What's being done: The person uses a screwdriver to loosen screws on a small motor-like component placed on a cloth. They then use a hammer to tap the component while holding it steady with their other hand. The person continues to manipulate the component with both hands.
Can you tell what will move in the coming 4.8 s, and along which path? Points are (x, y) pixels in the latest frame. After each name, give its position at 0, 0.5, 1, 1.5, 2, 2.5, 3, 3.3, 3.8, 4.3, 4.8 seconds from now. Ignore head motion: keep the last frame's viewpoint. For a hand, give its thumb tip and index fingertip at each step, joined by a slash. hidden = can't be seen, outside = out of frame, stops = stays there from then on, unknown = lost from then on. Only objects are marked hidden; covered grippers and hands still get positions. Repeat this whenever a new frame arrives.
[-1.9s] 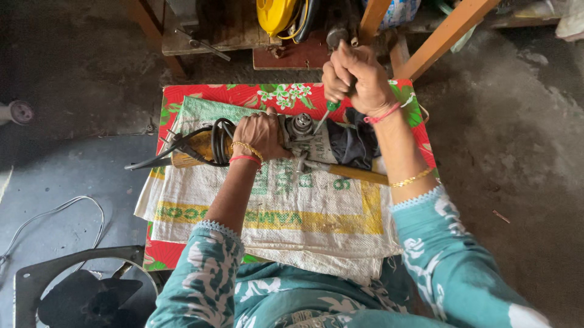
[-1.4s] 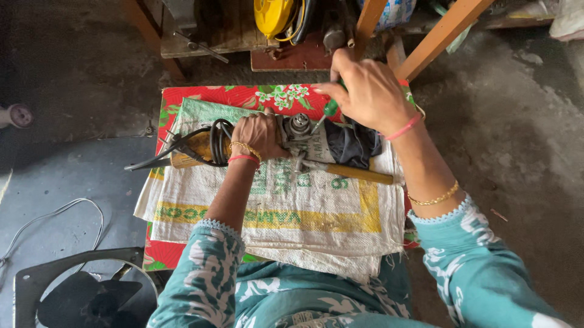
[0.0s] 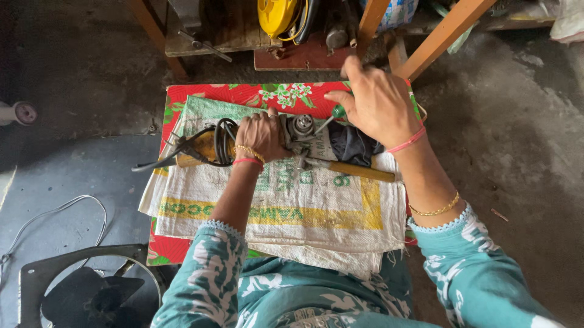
green-handled screwdriver: (339, 110) (344, 110) (341, 117) (335, 96) (333, 95) (332, 90) (332, 89) (331, 87) (331, 85) (328, 82) (325, 74)
right hand: (331, 96)/(351, 73) (324, 117)/(341, 83) (344, 121)/(345, 104) (332, 91)/(342, 72) (331, 91)/(342, 74) (337, 78)/(336, 60) (339, 80)/(340, 58) (325, 73)/(345, 57) (320, 66)/(342, 51) (319, 61)/(336, 50) (324, 63)/(327, 41)

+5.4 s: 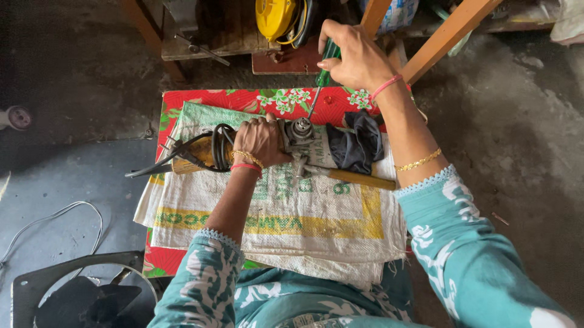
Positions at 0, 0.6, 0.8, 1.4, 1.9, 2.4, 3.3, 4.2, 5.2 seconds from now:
green-handled screwdriver: (323, 78) (322, 80) (318, 80) (318, 80) (311, 103) (311, 117) (313, 117) (307, 106) (312, 110)
right hand: (322, 65)/(328, 46) (319, 61)/(329, 47) (314, 58)/(325, 45) (316, 58)/(328, 41) (310, 96)/(319, 78) (309, 112)/(315, 93) (310, 117)/(315, 101) (283, 100)/(304, 85) (299, 98)/(319, 86)

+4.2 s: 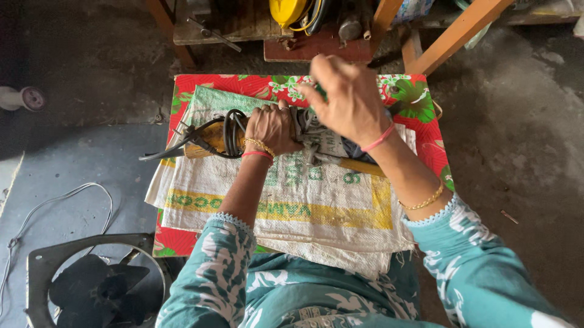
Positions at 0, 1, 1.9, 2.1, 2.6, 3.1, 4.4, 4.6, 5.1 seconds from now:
green-handled screwdriver: (319, 94) (323, 99) (317, 101) (317, 100) (319, 100) (324, 97) (347, 76) (329, 90) (323, 88)
right hand: (295, 87)/(317, 72) (311, 86)/(332, 74) (321, 101)/(316, 83) (316, 88)/(320, 74) (318, 94)/(323, 80) (315, 82)/(327, 73) (347, 61)/(368, 54) (323, 78)/(340, 63) (320, 78)/(333, 62)

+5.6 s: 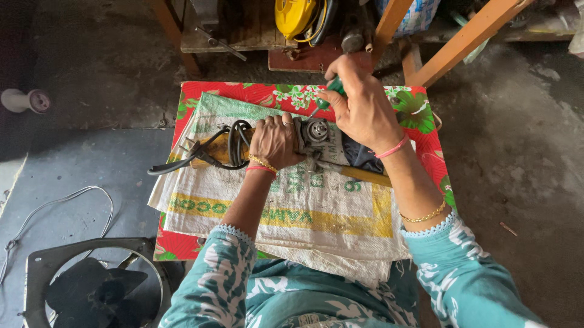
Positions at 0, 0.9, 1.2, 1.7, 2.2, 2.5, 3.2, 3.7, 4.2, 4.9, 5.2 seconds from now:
green-handled screwdriver: (325, 99) (317, 85) (317, 86) (318, 84) (315, 84) (313, 89) (314, 83) (313, 86) (312, 86) (303, 88) (307, 87)
right hand: (321, 89)/(332, 74) (309, 64)/(323, 49) (317, 78)/(318, 53) (321, 72)/(321, 48) (316, 71)/(318, 44) (309, 61)/(324, 47) (315, 72)/(321, 56) (295, 64)/(296, 82) (307, 27)/(299, 62) (289, 31)/(290, 64) (303, 24)/(302, 57)

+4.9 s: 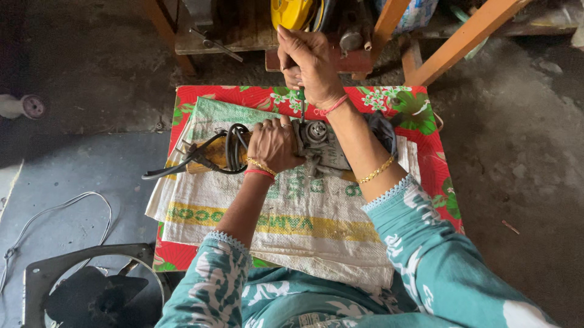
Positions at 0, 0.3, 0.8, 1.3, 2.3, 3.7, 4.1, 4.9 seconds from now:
green-handled screwdriver: (302, 90) (306, 89) (313, 85) (309, 98) (370, 100) (352, 110) stops
right hand: (286, 32)/(288, 65) (301, 25)/(300, 59) (327, 7)/(319, 43) (324, 15)/(311, 37) (381, 65)/(384, 59) (378, 70)/(363, 75) (346, 78)/(346, 73) (348, 90)/(357, 81)

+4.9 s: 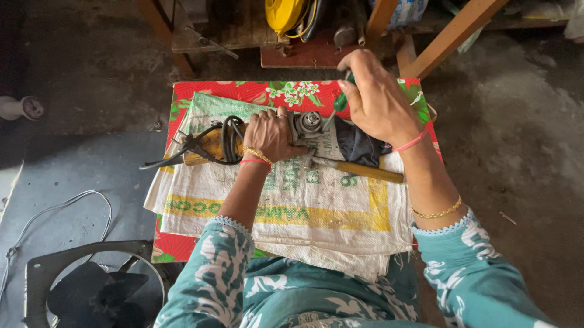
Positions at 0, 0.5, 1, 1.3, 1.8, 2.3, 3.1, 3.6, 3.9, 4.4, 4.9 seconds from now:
right hand: (341, 82)/(349, 72) (340, 88)/(347, 73) (337, 93)/(344, 82) (341, 80)/(362, 63) (340, 93)/(346, 77) (350, 91)/(325, 91) (360, 49)/(341, 74) (390, 39)/(366, 61) (362, 39)/(342, 61) (345, 62)/(323, 59) (350, 45)/(334, 66)

